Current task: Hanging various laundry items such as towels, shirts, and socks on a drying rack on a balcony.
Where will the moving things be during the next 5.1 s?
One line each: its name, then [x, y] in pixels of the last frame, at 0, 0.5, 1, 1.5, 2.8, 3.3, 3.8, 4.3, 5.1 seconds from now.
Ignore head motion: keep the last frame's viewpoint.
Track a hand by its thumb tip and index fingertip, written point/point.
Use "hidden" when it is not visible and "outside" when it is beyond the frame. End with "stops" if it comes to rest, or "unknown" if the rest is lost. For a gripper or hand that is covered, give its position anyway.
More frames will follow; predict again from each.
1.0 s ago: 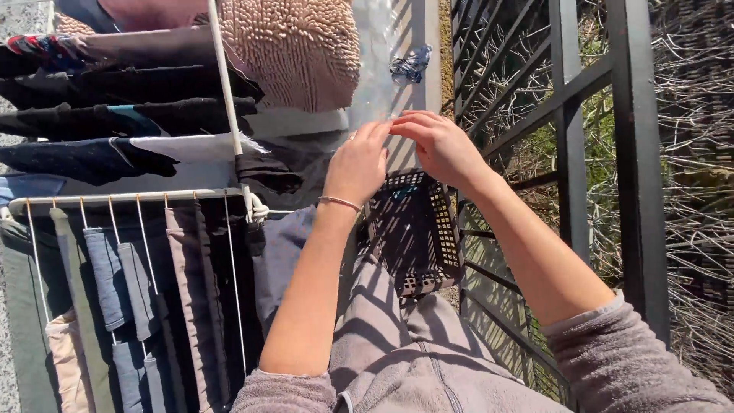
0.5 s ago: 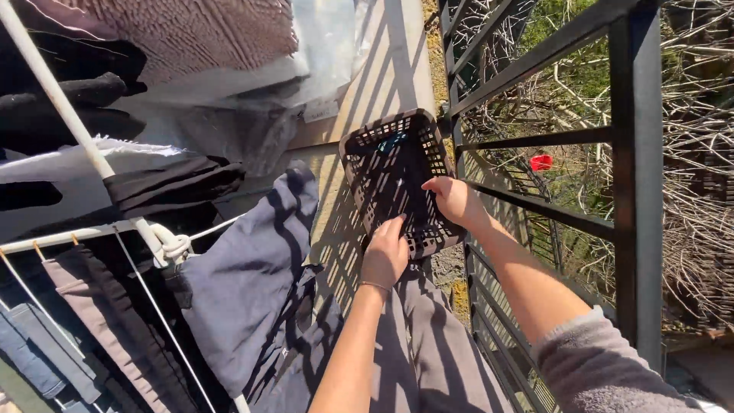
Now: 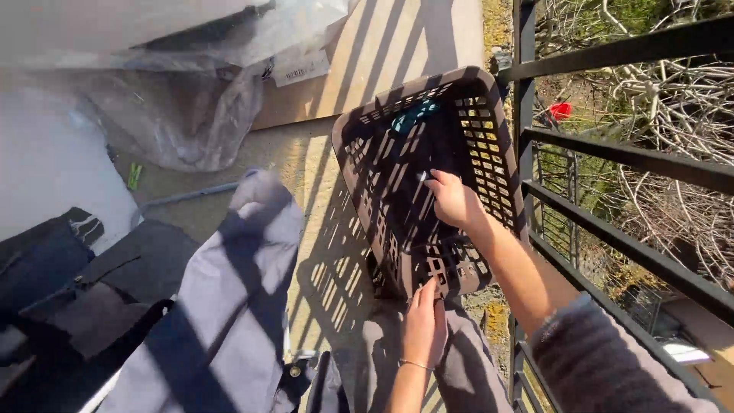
teal sock: [414, 116] [414, 116] [441, 250] hidden hidden hidden hidden hidden hidden
left hand: [425, 311]/[434, 281] [428, 276]/[427, 257] [399, 314]/[382, 284] unknown
right hand: [438, 193]/[429, 180] [409, 159]/[402, 137] [460, 250]/[464, 236] unknown

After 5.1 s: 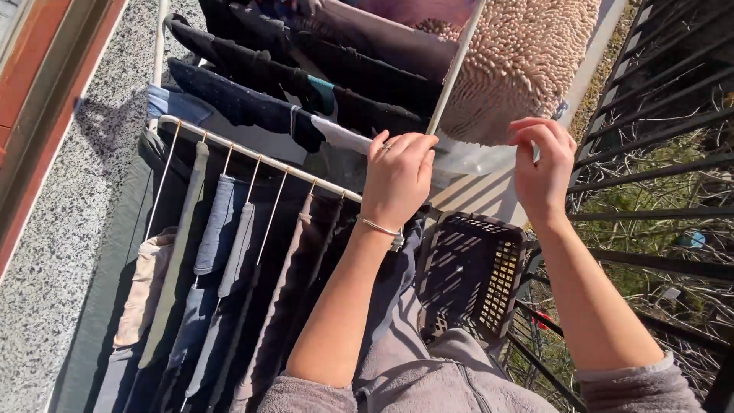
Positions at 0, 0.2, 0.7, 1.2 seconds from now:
left hand: [430, 150]/[436, 138] [488, 258]/[494, 245] [460, 360]/[463, 343] [436, 338]/[448, 326]
right hand: [520, 139]/[511, 145] [546, 252]/[534, 248] [489, 375]/[485, 369] [467, 345]/[467, 349]

